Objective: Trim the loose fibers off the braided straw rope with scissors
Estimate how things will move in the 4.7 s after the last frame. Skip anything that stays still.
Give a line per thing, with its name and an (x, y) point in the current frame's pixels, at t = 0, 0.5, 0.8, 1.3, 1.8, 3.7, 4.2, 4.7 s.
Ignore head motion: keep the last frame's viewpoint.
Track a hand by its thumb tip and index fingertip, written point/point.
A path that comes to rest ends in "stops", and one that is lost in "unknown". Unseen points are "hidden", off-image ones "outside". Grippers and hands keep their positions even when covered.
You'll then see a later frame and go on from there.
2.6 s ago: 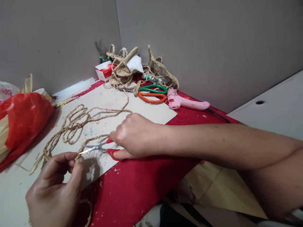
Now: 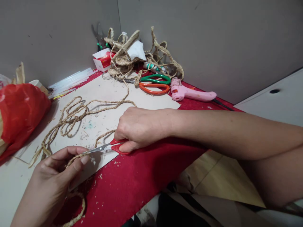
small red-handled scissors: (107, 148) (105, 147) (104, 133) (103, 143) (104, 136) (93, 129) (98, 110) (99, 101)
long braided straw rope: (74, 119) (73, 119) (72, 119) (70, 119) (72, 118) (78, 112) (75, 115) (76, 114)
left hand: (94, 155)/(86, 152) (94, 154)/(85, 151) (92, 155)/(85, 151) (80, 155)/(79, 148) (82, 151)/(75, 147) (98, 156)/(90, 151) (88, 164)/(91, 161) (93, 158)/(89, 153)
right hand: (120, 148)/(127, 144) (119, 149)/(125, 144) (114, 138)/(123, 137) (115, 146)/(122, 135) (117, 139)/(125, 133) (96, 147)/(102, 146) (90, 137)/(113, 128) (96, 119)/(113, 115)

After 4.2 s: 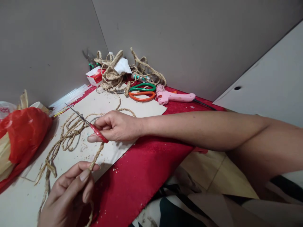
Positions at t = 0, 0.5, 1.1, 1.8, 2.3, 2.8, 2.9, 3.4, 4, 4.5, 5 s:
small red-handled scissors: (91, 126) (92, 118) (95, 150) (99, 151) (99, 148) (99, 151) (98, 151) (98, 148) stops
left hand: (88, 173)/(91, 171) (91, 168)/(88, 164) (84, 163)/(81, 159) (84, 162)/(81, 158) (83, 160)/(79, 156) (86, 159)/(83, 154) (87, 159)/(83, 155) (84, 160)/(81, 155) (80, 158)/(82, 158) (85, 158)/(80, 155) unknown
right hand: (85, 149)/(105, 139) (90, 133)/(105, 128) (106, 155)/(114, 143) (110, 152)/(116, 144) (109, 148)/(114, 142) (108, 155)/(116, 144) (108, 156)/(115, 145) (107, 151)/(114, 145) (109, 153)/(116, 142) (108, 152)/(115, 142) (110, 148)/(117, 144)

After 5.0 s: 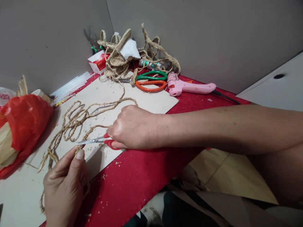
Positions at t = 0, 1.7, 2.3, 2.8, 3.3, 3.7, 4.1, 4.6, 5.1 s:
small red-handled scissors: (100, 141) (96, 123) (95, 110) (99, 135) (102, 143) (102, 142) (103, 144) (100, 146) (90, 116)
right hand: (113, 141)/(120, 137) (86, 140)/(112, 135) (103, 117)/(113, 117) (110, 139)/(120, 131) (114, 147)/(120, 135) (114, 145)/(120, 133) (114, 148)/(119, 135) (111, 147)/(120, 141) (97, 130)/(110, 130)

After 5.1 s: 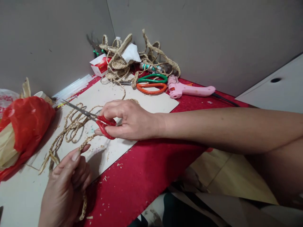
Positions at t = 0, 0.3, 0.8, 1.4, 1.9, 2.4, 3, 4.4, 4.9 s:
small red-handled scissors: (93, 117) (96, 126) (94, 126) (100, 142) (104, 147) (105, 147) (101, 145) (91, 121) (102, 77)
left hand: (81, 153)/(87, 151) (96, 156)/(95, 152) (106, 162)/(105, 162) (82, 151)/(86, 149) (88, 154)/(89, 153) (91, 156)/(89, 153) (85, 155)/(84, 151) (99, 156)/(100, 158) (101, 162)/(104, 157)
right hand: (99, 132)/(113, 132) (94, 143)/(113, 140) (93, 147)/(117, 142) (113, 146)/(123, 137) (115, 152)/(122, 140) (116, 153)/(121, 143) (113, 148)/(121, 144) (89, 141)/(95, 152) (94, 81)/(99, 104)

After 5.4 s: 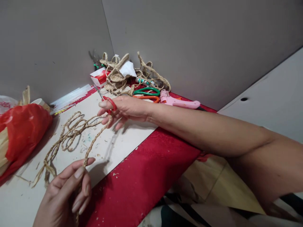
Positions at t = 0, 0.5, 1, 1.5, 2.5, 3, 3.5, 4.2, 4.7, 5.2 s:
small red-handled scissors: (105, 102) (100, 99) (96, 108) (98, 151) (99, 149) (101, 152) (102, 156) (100, 151) (99, 134) (98, 134)
long braided straw rope: (74, 132) (70, 133) (71, 132) (72, 132) (73, 133) (74, 132) (74, 132) (64, 134) (62, 135) (50, 146)
left hand: (85, 167)/(88, 161) (83, 165)/(85, 157) (91, 170)/(83, 162) (87, 168)/(78, 159) (84, 166)/(79, 161) (91, 162)/(83, 162) (91, 163)/(85, 161) (85, 161)/(82, 160) (89, 165)/(91, 159) (86, 175)/(87, 173)
right hand: (97, 105)/(100, 117) (97, 103)/(97, 122) (90, 122)/(101, 134) (110, 155)/(113, 143) (110, 152)/(116, 140) (113, 152)/(118, 144) (113, 157)/(119, 144) (110, 152)/(117, 145) (92, 148)/(93, 142) (90, 152)/(95, 144)

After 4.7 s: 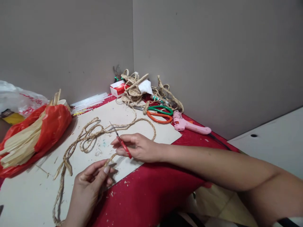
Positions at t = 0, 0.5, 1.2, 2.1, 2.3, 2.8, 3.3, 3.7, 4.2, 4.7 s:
small red-handled scissors: (121, 141) (122, 143) (72, 104) (113, 152) (115, 154) (116, 157) (119, 160) (117, 158) (115, 152) (115, 143)
long braided straw rope: (89, 136) (84, 145) (79, 146) (92, 135) (94, 133) (94, 134) (93, 136) stops
left hand: (108, 167)/(107, 162) (111, 176)/(108, 175) (88, 159)/(93, 148) (102, 162)/(103, 160) (105, 163)/(104, 163) (106, 164)/(105, 163) (106, 167)/(105, 165) (106, 166)/(104, 163) (104, 164)/(103, 160) (102, 158)/(99, 152)
right hand: (116, 154)/(113, 148) (116, 157)/(117, 150) (71, 107)/(78, 103) (123, 158)/(126, 146) (125, 158)/(129, 147) (126, 160)/(132, 152) (129, 163)/(135, 158) (127, 162)/(131, 154) (122, 156)/(129, 152) (121, 148)/(127, 147)

